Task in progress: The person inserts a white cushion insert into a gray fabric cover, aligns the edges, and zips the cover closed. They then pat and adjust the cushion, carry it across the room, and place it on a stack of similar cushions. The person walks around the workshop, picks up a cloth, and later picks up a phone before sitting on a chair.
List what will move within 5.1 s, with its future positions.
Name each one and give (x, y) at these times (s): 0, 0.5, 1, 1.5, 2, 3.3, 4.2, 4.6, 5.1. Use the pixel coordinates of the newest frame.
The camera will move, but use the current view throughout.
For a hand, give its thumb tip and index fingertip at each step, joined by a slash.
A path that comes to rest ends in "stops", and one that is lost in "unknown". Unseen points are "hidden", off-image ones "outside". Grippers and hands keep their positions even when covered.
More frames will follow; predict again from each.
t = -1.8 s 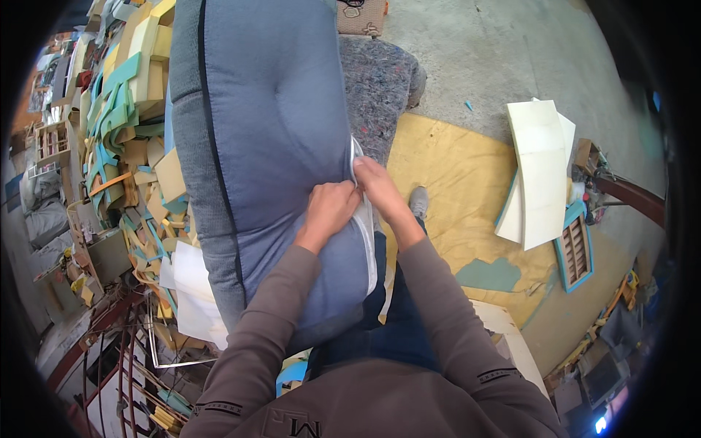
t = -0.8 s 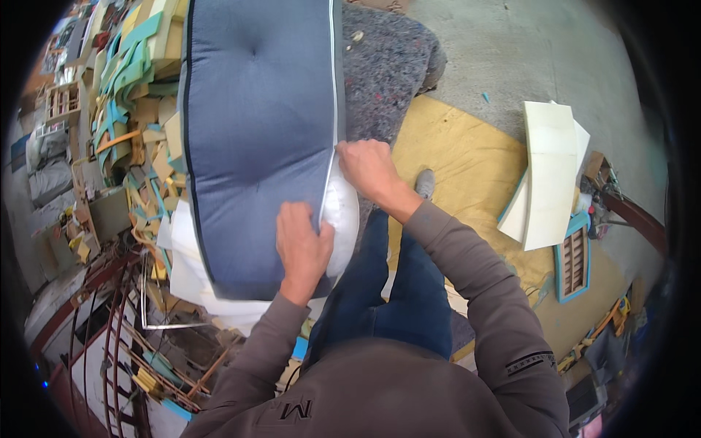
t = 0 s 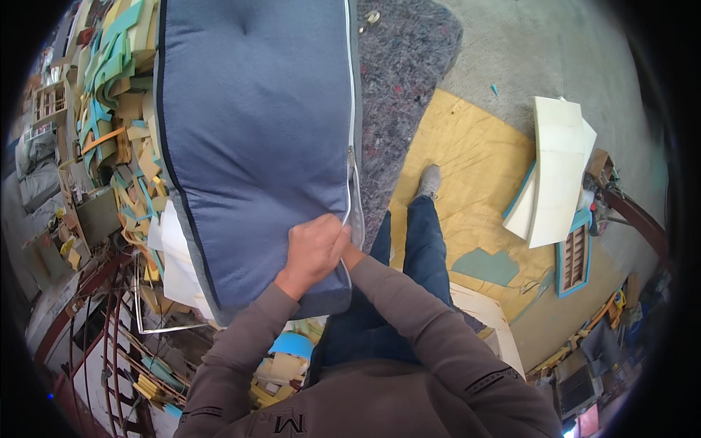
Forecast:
gray fabric cushion: (261, 109) (272, 102) (275, 105) (260, 108) (245, 129) (281, 113) (281, 114) (257, 137) (252, 125)
left hand: (348, 230)/(333, 238) (368, 224)/(354, 233) (369, 229)/(354, 239) (346, 268)/(337, 263) (318, 270)/(303, 280) (372, 249)/(361, 252) (371, 256)/(360, 259) (331, 290)/(325, 278) (336, 298)/(336, 279)
right hand: (310, 223)/(305, 204) (391, 181)/(388, 170) (381, 166)/(387, 170) (362, 223)/(369, 226) (332, 258)/(325, 256) (363, 191)/(337, 193) (375, 245)/(377, 245) (350, 265)/(353, 265) (354, 292)/(356, 292)

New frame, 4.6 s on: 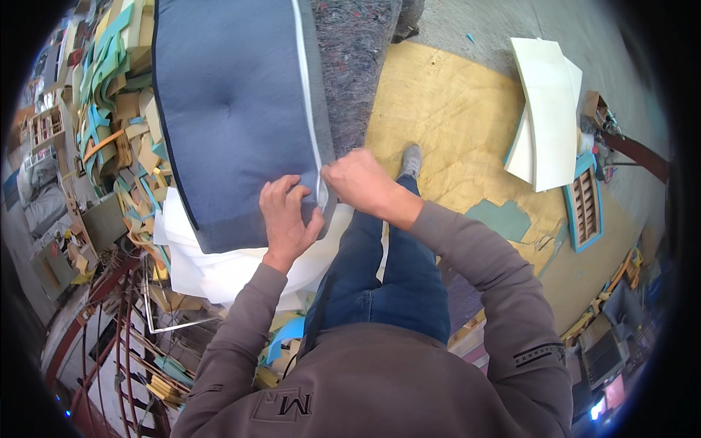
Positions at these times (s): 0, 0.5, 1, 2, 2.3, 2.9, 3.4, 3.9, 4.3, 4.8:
gray fabric cushion: (235, 60) (233, 56) (232, 58) (261, 43) (263, 57) (248, 61) (265, 57) (269, 51) (263, 56) (269, 58)
left hand: (318, 210)/(309, 191) (324, 218)/(320, 190) (177, 143)/(197, 138) (295, 144)/(238, 103) (312, 133)/(279, 110) (196, 170)/(182, 171) (191, 205)/(200, 214) (246, 128)/(213, 145) (226, 115)/(205, 118) (271, 48)/(237, 51)
right hand: (336, 182)/(339, 182) (346, 217)/(348, 218) (338, 212)/(341, 204) (323, 80)/(304, 109) (441, 11)/(438, 22) outside outside outside outside outside

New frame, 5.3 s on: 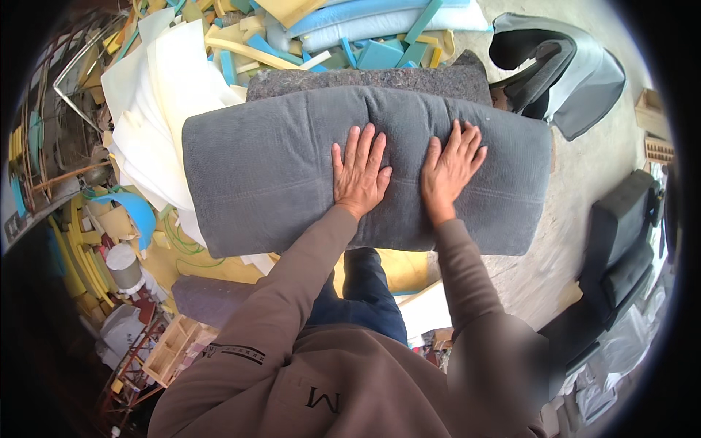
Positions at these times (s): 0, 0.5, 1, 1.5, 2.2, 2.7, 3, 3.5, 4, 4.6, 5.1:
gray fabric cushion: (370, 172) (361, 174) (349, 189) (347, 185) (349, 183) (375, 178) (370, 185) (380, 186) (387, 173) (391, 168) (401, 168)
left hand: (387, 173)/(381, 138) (346, 176)/(337, 143) (209, 174)/(200, 162) (191, 186)/(207, 177) (305, 96)/(302, 95) (340, 120)/(312, 128) (316, 109)/(310, 96) (421, 210)/(404, 202) (431, 194)/(397, 170) (427, 190)/(394, 168) (406, 179)/(383, 162)
right hand: (426, 140)/(451, 122) (389, 150)/(417, 128) (379, 182)/(391, 179) (326, 183)/(347, 202) (322, 194)/(334, 210) (321, 182)/(333, 194) (312, 195)/(323, 211) (566, 194)/(559, 187) (543, 170)/(526, 164) (544, 178)/(525, 171) (547, 152)/(524, 146)

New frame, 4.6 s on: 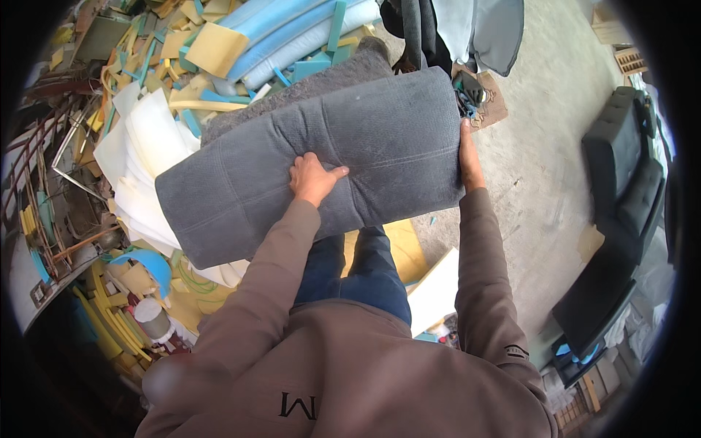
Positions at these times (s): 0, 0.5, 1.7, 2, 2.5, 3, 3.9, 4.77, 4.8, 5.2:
gray fabric cushion: (314, 164) (319, 160) (323, 172) (335, 158) (314, 164) (299, 177) (288, 184) (299, 180) (300, 179) (281, 182)
left hand: (345, 172)/(314, 163) (335, 170)/(312, 162) (307, 186)/(288, 185) (332, 178)/(309, 179) (313, 143)/(317, 145) (207, 206)/(193, 190) (190, 206)/(177, 196) (254, 205)/(249, 216) (255, 204)/(250, 214) (221, 201)/(216, 195)
right hand: (466, 119)/(453, 123) (441, 90)/(431, 97) (373, 233)/(376, 192) (457, 220)/(474, 209) (385, 148)/(372, 184) (402, 124)/(423, 104) (366, 124)/(379, 98) (355, 169)/(368, 181) (355, 168)/(367, 180) (333, 164)/(340, 150)

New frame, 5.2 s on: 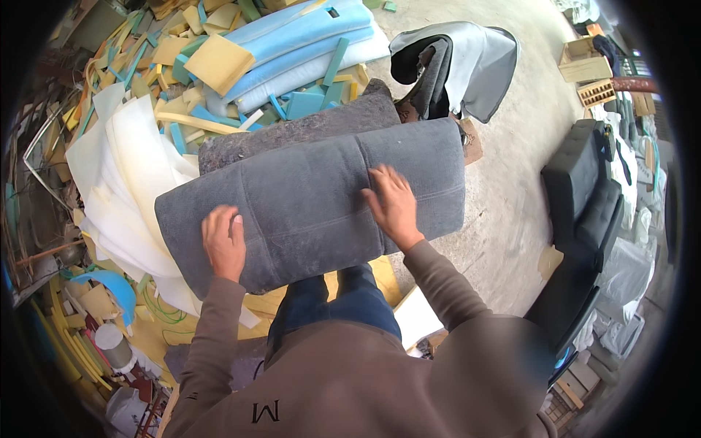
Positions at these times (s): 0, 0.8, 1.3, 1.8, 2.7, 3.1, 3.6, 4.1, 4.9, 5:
gray fabric cushion: (312, 206) (335, 204) (517, 211) (601, 253) (589, 237) (606, 207) (648, 165) (604, 62) (597, 30) (598, 29)
left hand: (239, 222)/(233, 214) (278, 152)/(267, 155) (506, 174)/(479, 162) (575, 235)/(570, 217) (603, 267)/(610, 272) (628, 196)/(629, 185) (636, 139)/(633, 126) (602, 66)/(598, 70) (580, 20)/(578, 25) (580, 17)/(578, 20)
right hand: (366, 192)/(374, 180) (351, 252)/(331, 242) (522, 255)/(508, 225) (611, 305)/(607, 281) (556, 266)/(552, 254) (580, 236)/(574, 226) (634, 161)/(628, 156) (629, 87)/(627, 88) (615, 31)/(609, 36) unknown

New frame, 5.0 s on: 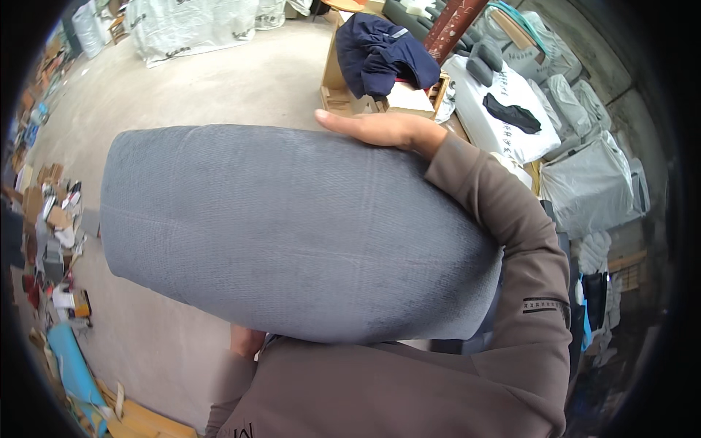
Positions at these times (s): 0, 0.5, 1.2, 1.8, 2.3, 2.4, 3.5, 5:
gray fabric cushion: (301, 230) (215, 73) outside outside outside outside (439, 2) (498, 40)
left hand: (243, 294)/(256, 280) (187, 133)/(194, 131) (221, 10)/(226, 11) outside outside outside outside (502, 33)/(504, 40)
right hand: (317, 111)/(329, 140) (237, 6)/(243, 23) outside outside outside outside (433, 17)/(432, 20) (506, 43)/(506, 52)

